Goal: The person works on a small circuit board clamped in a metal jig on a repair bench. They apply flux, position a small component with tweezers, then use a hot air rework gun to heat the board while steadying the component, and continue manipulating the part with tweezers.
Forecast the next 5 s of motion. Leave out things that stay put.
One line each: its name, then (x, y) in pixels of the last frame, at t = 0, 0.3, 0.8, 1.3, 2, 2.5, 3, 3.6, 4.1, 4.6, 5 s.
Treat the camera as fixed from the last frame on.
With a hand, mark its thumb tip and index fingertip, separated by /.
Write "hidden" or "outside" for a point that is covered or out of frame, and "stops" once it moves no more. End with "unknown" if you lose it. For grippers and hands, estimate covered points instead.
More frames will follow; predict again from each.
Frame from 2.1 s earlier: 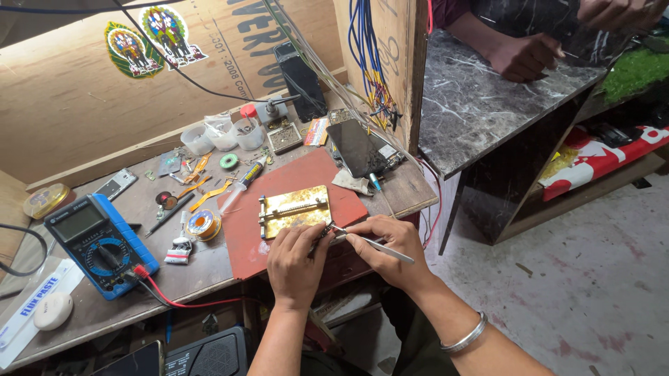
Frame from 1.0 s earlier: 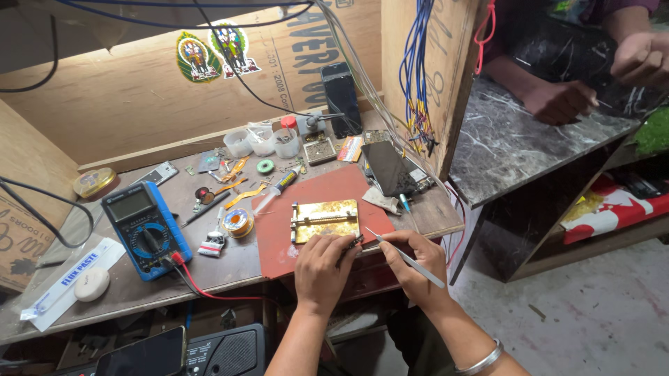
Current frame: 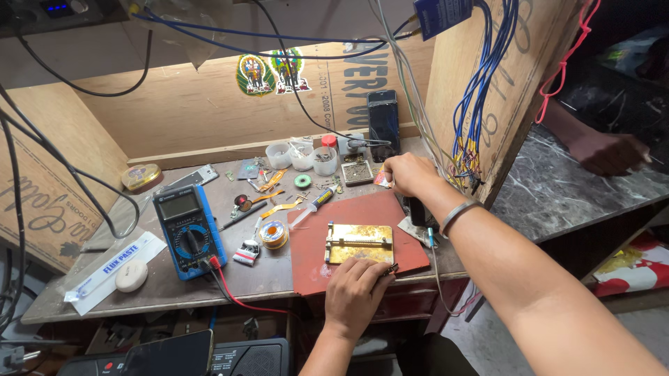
metal tweezers: hidden hidden hidden (436, 221) (432, 268) (429, 268) (425, 265) (425, 263) (425, 266) (423, 276) (419, 274)
small black circuit board: (391, 269) (391, 270) (390, 270) (384, 266) (375, 260) (375, 261) (375, 261) (376, 258) (376, 261) stops
left hand: (390, 276)/(385, 267) (390, 276)/(385, 266) (390, 276)/(385, 267) (389, 272)/(383, 267) (378, 269)/(371, 255) stops
right hand: (394, 185)/(388, 178) (391, 183)/(385, 177) (385, 182)/(380, 178) (401, 216)/(411, 211) (401, 263)/(413, 254) (398, 262)/(410, 255) (395, 260)/(406, 255) (396, 259)/(405, 254) (393, 263)/(405, 256) (391, 264)/(403, 258) (389, 265)/(399, 258)

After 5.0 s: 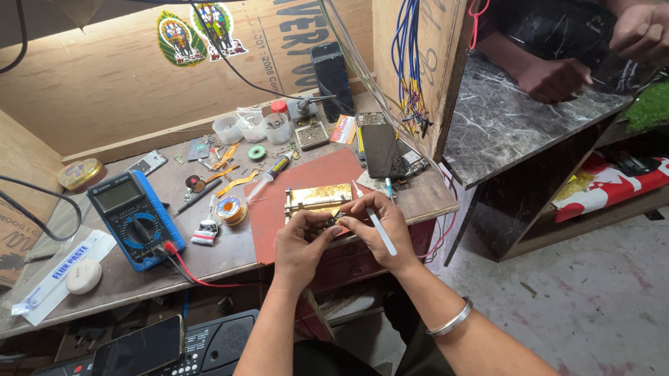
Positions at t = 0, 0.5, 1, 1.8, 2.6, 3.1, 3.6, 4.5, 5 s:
metal tweezers: (377, 223) (377, 228) (374, 228) (369, 225) stops

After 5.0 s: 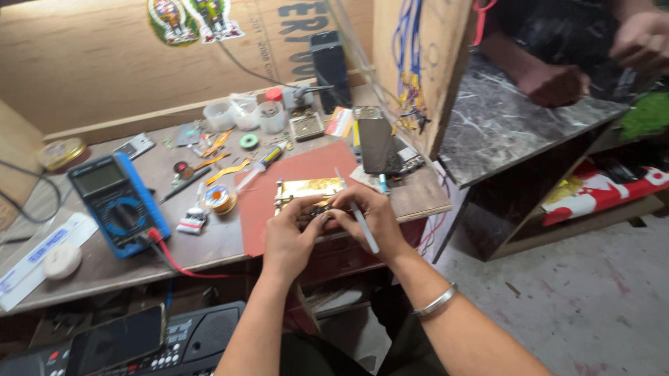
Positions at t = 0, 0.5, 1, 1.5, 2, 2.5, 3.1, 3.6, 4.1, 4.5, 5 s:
metal tweezers: (360, 218) (361, 211) (358, 208) (358, 202) (322, 175) (310, 204) (307, 211) (313, 216) (315, 205) (329, 202) (330, 203)
small black circuit board: (319, 209) (317, 209) (269, 198) (260, 200) (258, 203) (255, 201) (257, 200) (261, 200) (259, 202) (258, 205) (264, 211)
gold metal jig: (310, 195) (310, 195) (310, 200) (308, 199) (309, 199) (298, 201) stops
left hand: (325, 215)/(321, 200) (321, 215)/(318, 202) (273, 205)/(265, 192) (265, 208)/(257, 197) (263, 210)/(258, 198) (262, 207)/(255, 196) (264, 206)/(257, 195) (265, 207)/(258, 197) (266, 208)/(260, 196) (263, 208)/(257, 198) (271, 217)/(265, 204)
right hand: (334, 212)/(335, 208) (337, 204)/(342, 200) (334, 202)/(339, 196) (332, 199)/(337, 193) (312, 171)/(311, 165) (293, 208)/(296, 199) (296, 207)/(292, 205) (299, 212)/(298, 210) (302, 202)/(301, 197) (302, 196)/(315, 194) (302, 198)/(314, 197)

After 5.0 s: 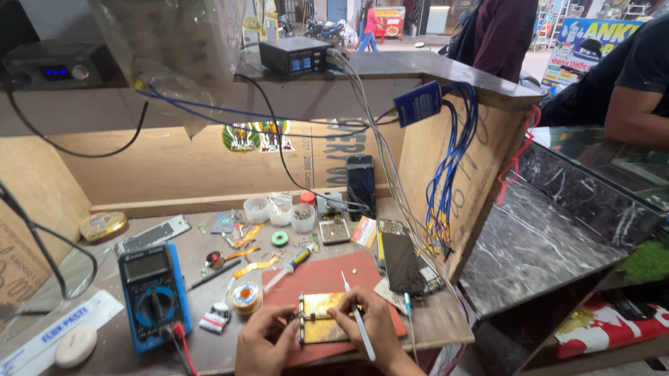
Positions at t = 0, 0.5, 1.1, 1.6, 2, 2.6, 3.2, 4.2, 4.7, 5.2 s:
metal tweezers: (359, 320) (363, 316) (361, 315) (367, 311) (370, 308) (367, 309) (372, 294) (376, 333) (373, 335) (371, 336)
small black circuit board: (291, 316) (294, 319) (295, 315) (300, 319) (309, 326) (319, 326) stops
left hand: (296, 325)/(292, 310) (299, 325)/(296, 311) (297, 323)/(294, 308) (299, 330)/(298, 312) (310, 334)/(303, 319) (318, 333)/(314, 320) stops
right hand: (332, 311)/(343, 311) (335, 309)/(344, 308) (336, 306)/(345, 304) (341, 303)/(344, 299) (346, 303)/(350, 297) (345, 306)/(349, 299) (372, 295)/(376, 276) (349, 333)/(347, 324) (344, 334)/(343, 325) (344, 335)/(341, 325)

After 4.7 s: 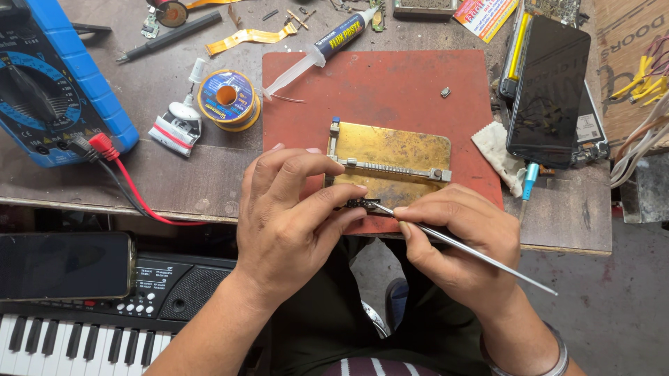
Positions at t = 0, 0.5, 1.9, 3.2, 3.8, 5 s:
metal tweezers: (464, 247) (460, 249) (463, 253) (490, 238) (479, 237) (468, 244)
small black circuit board: (363, 204) (362, 203) (362, 203) (364, 207) (366, 206) (362, 189)
left hand: (361, 212)/(358, 192) (360, 213)/(356, 191) (361, 212)/(355, 189) (353, 226)/(356, 205) (350, 225)/(355, 194) (367, 214)/(353, 202)
right hand: (406, 222)/(407, 209) (405, 224)/(405, 209) (410, 225)/(409, 211) (439, 215)/(445, 197) (431, 219)/(436, 200) (421, 220)/(432, 202)

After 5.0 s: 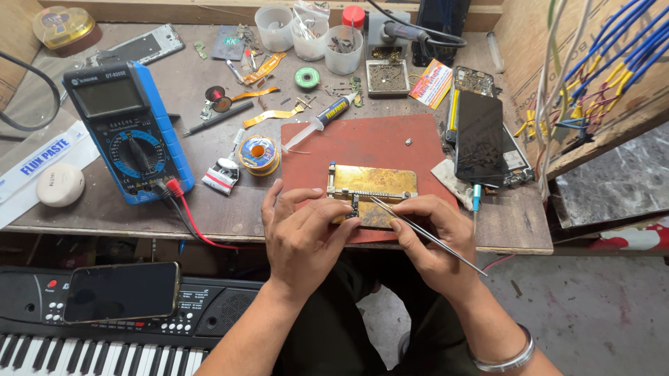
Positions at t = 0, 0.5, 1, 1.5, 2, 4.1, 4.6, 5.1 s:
metal tweezers: (429, 236) (439, 235) (436, 236) (433, 234) (432, 237) hidden hidden (436, 217)
left hand: (357, 220)/(346, 211) (328, 214)/(328, 208) (331, 220)/(326, 216) (328, 231)/(328, 226) (329, 239)/(332, 234) unknown

